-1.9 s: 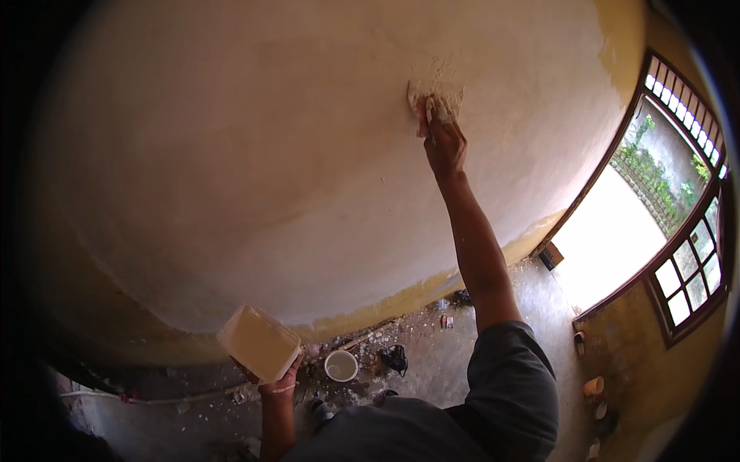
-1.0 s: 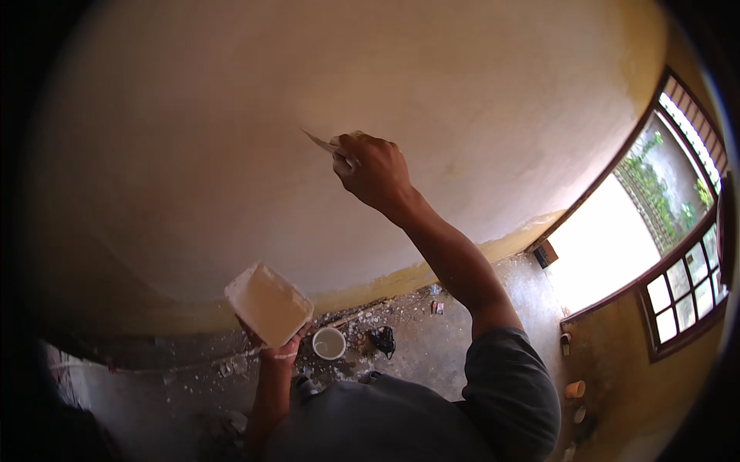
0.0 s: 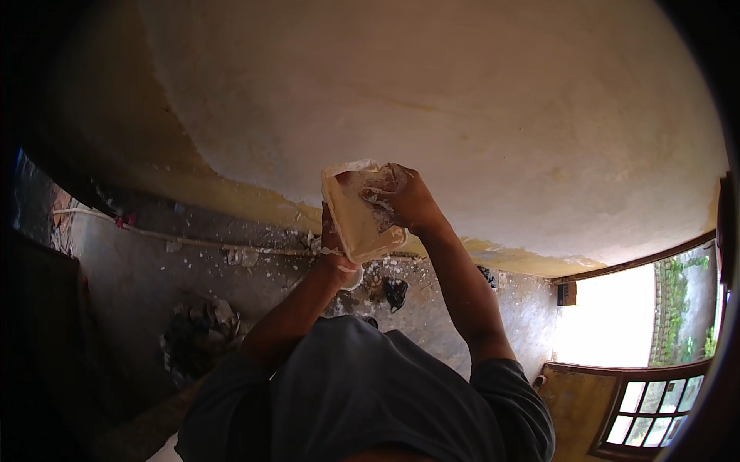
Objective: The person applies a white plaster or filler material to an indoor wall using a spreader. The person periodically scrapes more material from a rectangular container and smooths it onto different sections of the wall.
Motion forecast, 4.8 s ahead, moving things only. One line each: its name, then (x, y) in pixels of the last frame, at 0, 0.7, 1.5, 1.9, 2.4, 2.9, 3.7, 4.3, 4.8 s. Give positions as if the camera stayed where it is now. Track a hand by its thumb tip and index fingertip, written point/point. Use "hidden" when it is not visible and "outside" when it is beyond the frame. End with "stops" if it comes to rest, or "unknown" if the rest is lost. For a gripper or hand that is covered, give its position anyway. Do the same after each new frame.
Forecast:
plaster spreader: (368, 194) (667, 133) (628, 112) (638, 54) (629, 126) (621, 56) (558, 113) (590, 46) (561, 50)
rectangular plaster container: (362, 211) (352, 202) (331, 201) (310, 203) (325, 201) (314, 204) (322, 201) (320, 206) (314, 210)
left hand: (329, 198)/(366, 184) (323, 200)/(360, 191) (298, 199)/(336, 182) (283, 205)/(316, 190) (297, 198)/(330, 185) (289, 202)/(317, 187) (294, 198)/(327, 186) (294, 206)/(323, 193) (290, 210)/(319, 198)
right hand: (369, 193)/(374, 180) (673, 136)/(672, 134) (651, 112)/(646, 114) (660, 49)/(669, 61) (644, 131)/(640, 128) (652, 50)/(646, 48) (549, 126)/(566, 120) (613, 34)/(610, 41) (560, 68)/(568, 51)

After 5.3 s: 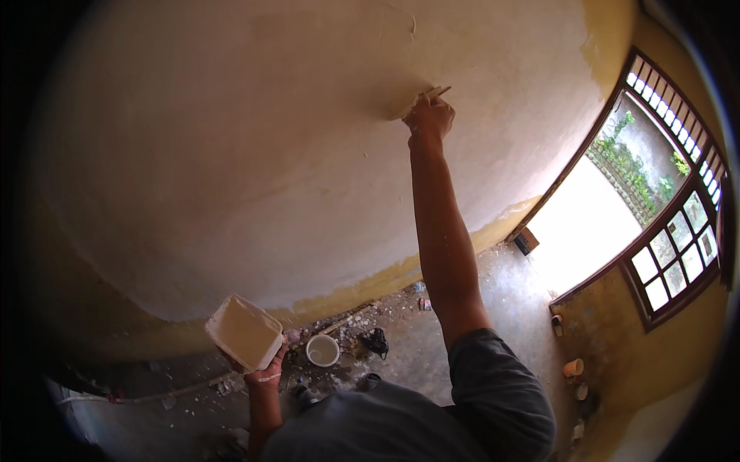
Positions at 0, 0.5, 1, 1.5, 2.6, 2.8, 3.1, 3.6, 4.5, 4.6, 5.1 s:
plaster spreader: (421, 102) (322, 45) (370, 98) (434, 60) (293, 97) (344, 123) (442, 151) (377, 209) (343, 239) (357, 257) (385, 197)
left hand: (224, 346)/(246, 321) (223, 355)/(241, 331) (225, 352)/(243, 327) (221, 352)/(238, 329) (224, 353)/(243, 329) (226, 356)/(241, 335) (227, 356)/(245, 333) (222, 355)/(240, 328) (219, 354)/(237, 329) stops
right hand: (417, 94)/(417, 100) (318, 54)/(331, 40) (378, 83)/(386, 90) (452, 60)/(445, 55) (281, 107)/(289, 103) (364, 122)/(359, 114) (451, 147)/(448, 143) (387, 207)/(388, 200) (349, 236)/(351, 231) (363, 255)/(364, 252) (392, 193)/(392, 191)

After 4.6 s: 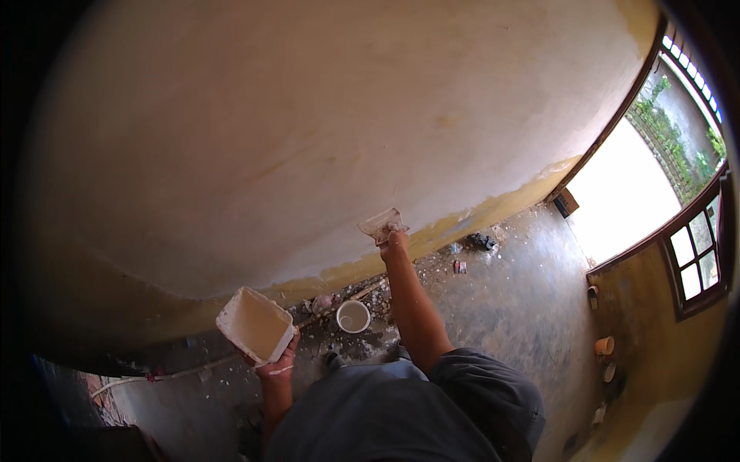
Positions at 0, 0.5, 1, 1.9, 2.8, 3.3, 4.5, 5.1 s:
plaster spreader: (383, 225) (406, 162) (342, 157) outside outside outside (367, 29) (289, 49)
right hand: (388, 223)/(390, 220) (413, 157)/(414, 153) (363, 147)/(359, 138) (435, 18)/(413, 1) outside outside (384, 52)/(372, 28) (318, 63)/(315, 48)

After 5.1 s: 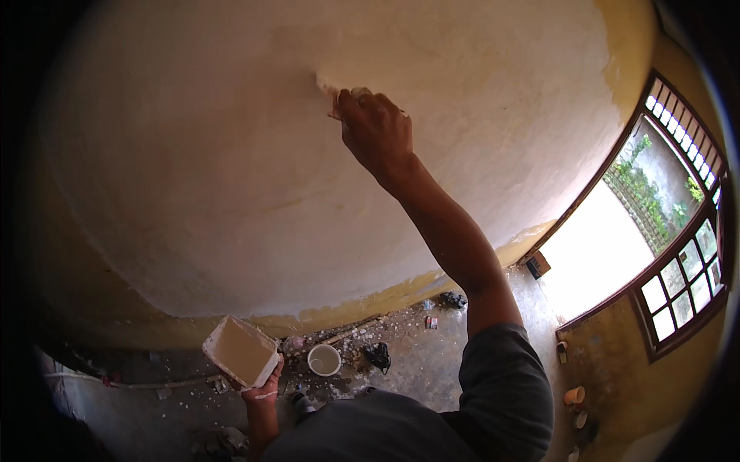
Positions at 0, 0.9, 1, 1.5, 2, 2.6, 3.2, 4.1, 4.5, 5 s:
plaster spreader: (333, 95) (463, 51) (440, 47) (488, 60) (497, 70) (441, 99) (455, 37) (436, 68) (483, 98) (382, 84)
right hand: (355, 114)/(355, 100) (461, 61)/(467, 57) (438, 64)/(444, 58) (470, 84)/(472, 70) (503, 72)/(507, 72) (451, 107)/(446, 95) (458, 39)/(453, 28) (439, 92)/(434, 73) (488, 92)/(506, 97) (387, 99)/(380, 85)

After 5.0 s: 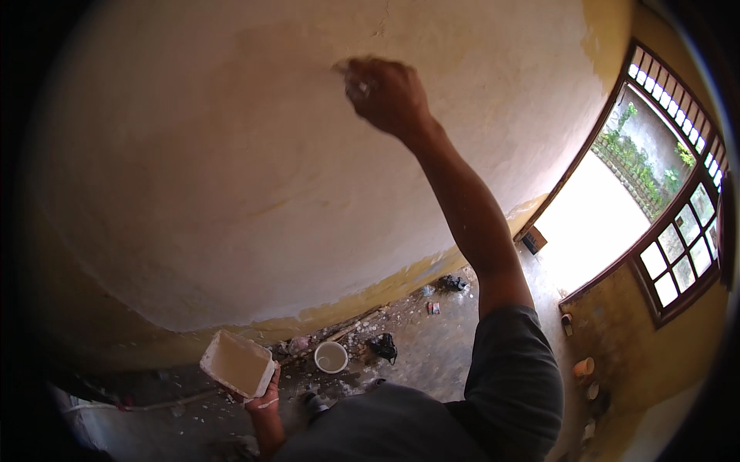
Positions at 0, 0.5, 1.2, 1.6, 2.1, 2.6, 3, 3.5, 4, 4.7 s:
plaster spreader: (353, 74) (396, 74) (377, 33) (444, 10) (434, 33) (425, 55) (500, 103) (432, 112) (418, 149) (471, 70)
rectangular plaster container: (238, 364) (260, 355) (298, 367) (303, 366) (306, 368) (308, 366) (306, 372) (311, 358) (317, 358) (315, 351)
left hand: (223, 379)/(238, 353) (239, 373)/(252, 340) (282, 387)/(293, 355) (284, 388)/(296, 354) (288, 387)/(297, 353) (287, 381)/(300, 350) (287, 390)/(297, 355) (289, 375)/(305, 343) (294, 376)/(309, 342) (294, 368)/(311, 338)
right hand: (359, 88)/(351, 75) (412, 68)/(419, 56) (381, 42)/(379, 32) (442, 15)/(433, 1) outside (434, 65)/(431, 60) (505, 96)/(510, 97) (438, 126)/(439, 116) (419, 162)/(421, 151) (466, 92)/(458, 84)

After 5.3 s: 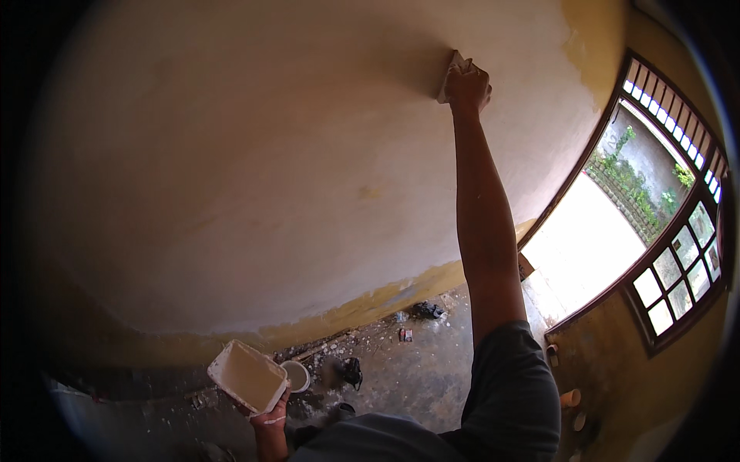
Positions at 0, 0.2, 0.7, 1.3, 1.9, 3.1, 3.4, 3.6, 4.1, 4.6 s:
plaster spreader: (453, 75) (427, 50) (245, 221) (238, 359) (188, 363) (195, 363) (208, 349) (200, 356) (201, 360) (245, 332)
rectangular plaster container: (249, 377) (243, 382) (228, 378) (192, 380) (186, 379) (210, 374) (207, 373) (211, 372) (218, 369) (225, 357)
left hand: (228, 389)/(245, 361) (226, 396)/(239, 368) (200, 395)/(218, 358) (172, 394)/(186, 363) (167, 381)/(180, 352) (184, 374)/(202, 347) (185, 373)/(203, 346) (186, 371)/(205, 344) (192, 367)/(211, 341) (195, 363)/(216, 337)
right hand: (454, 67)/(466, 70) (425, 53)/(431, 55) (265, 207)/(266, 208) (259, 369)/(250, 356) (182, 351)/(181, 334) (192, 360)/(189, 337) (199, 343)/(199, 325) (199, 355)/(196, 333) (198, 355)/(199, 331) (242, 327)/(243, 321)

